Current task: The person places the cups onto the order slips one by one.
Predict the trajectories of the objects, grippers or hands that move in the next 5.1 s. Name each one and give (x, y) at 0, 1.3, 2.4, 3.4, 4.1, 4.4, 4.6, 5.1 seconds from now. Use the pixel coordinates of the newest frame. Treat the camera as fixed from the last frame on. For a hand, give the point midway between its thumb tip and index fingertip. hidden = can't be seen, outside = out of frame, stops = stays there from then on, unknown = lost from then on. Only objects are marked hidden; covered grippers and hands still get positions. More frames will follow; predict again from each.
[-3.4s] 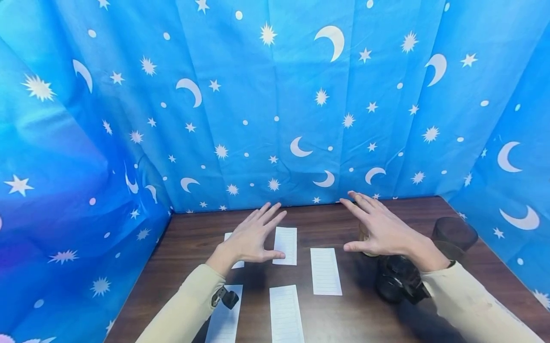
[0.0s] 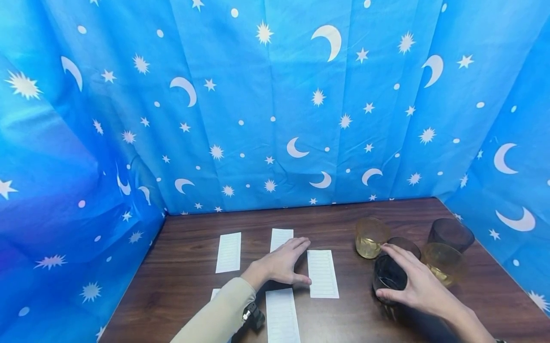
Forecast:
small smoky gray glass cup: (390, 278) (390, 278) (390, 279) (374, 268) (361, 260) (357, 256) (354, 253) (347, 251)
left hand: (314, 260) (316, 268) stops
right hand: (381, 269) (380, 270) (381, 269) (366, 260) (354, 251) (350, 249) (347, 247) (341, 244)

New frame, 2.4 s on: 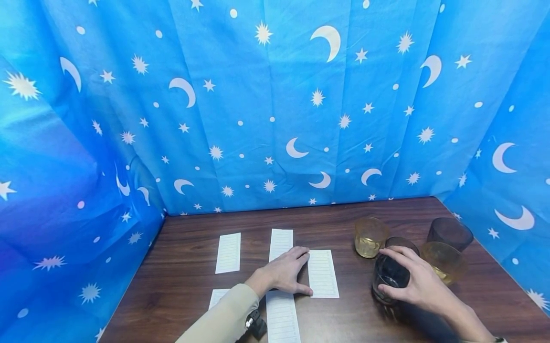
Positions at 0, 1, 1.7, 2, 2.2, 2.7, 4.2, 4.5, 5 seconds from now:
small smoky gray glass cup: (390, 278) (374, 268) (361, 259) (358, 256) (354, 253) (348, 250) (332, 250) (330, 250) (328, 252)
right hand: (380, 269) (366, 259) (354, 251) (349, 249) (346, 246) (341, 243) (326, 243) stops

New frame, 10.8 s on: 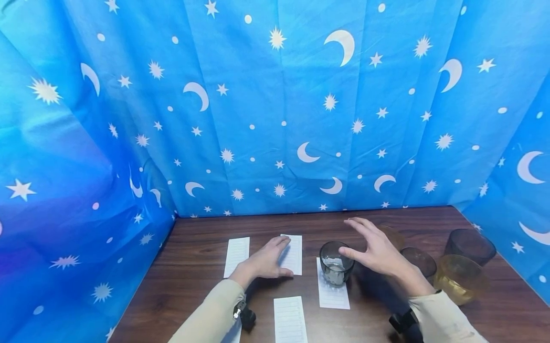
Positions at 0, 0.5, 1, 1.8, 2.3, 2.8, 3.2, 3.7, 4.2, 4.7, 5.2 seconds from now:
right hand: (346, 234) (354, 231) (361, 233) (368, 231) (370, 230) (372, 232) (372, 233) (374, 233) (376, 229) (379, 233) (376, 235)

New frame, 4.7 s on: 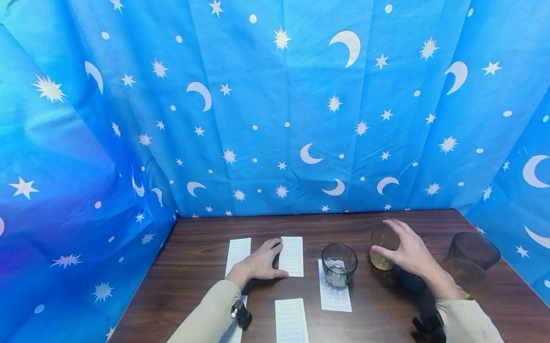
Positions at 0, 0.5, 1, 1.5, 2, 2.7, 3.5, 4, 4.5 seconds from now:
small amber glass cup: (385, 249) (384, 249) (384, 249) (383, 244) (374, 238) (357, 228) (335, 220) (317, 219) (304, 223)
right hand: (382, 235) (379, 237) (380, 237) (380, 231) (372, 225) (355, 217) (332, 212) (314, 210) (301, 214)

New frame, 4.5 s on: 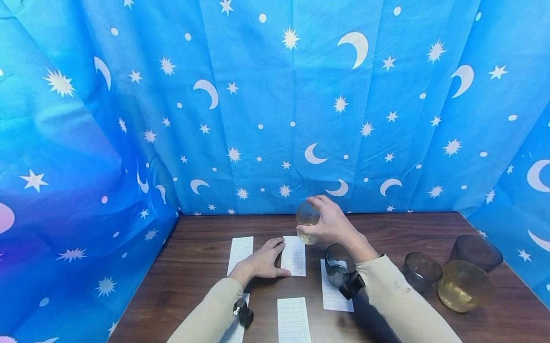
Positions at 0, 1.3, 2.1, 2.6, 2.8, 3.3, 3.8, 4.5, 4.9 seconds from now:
small amber glass cup: (308, 223) (295, 240) (291, 246) stops
right hand: (305, 213) (291, 231) (287, 236) (286, 238) (285, 239) (285, 240) (292, 233) (323, 218) (348, 216)

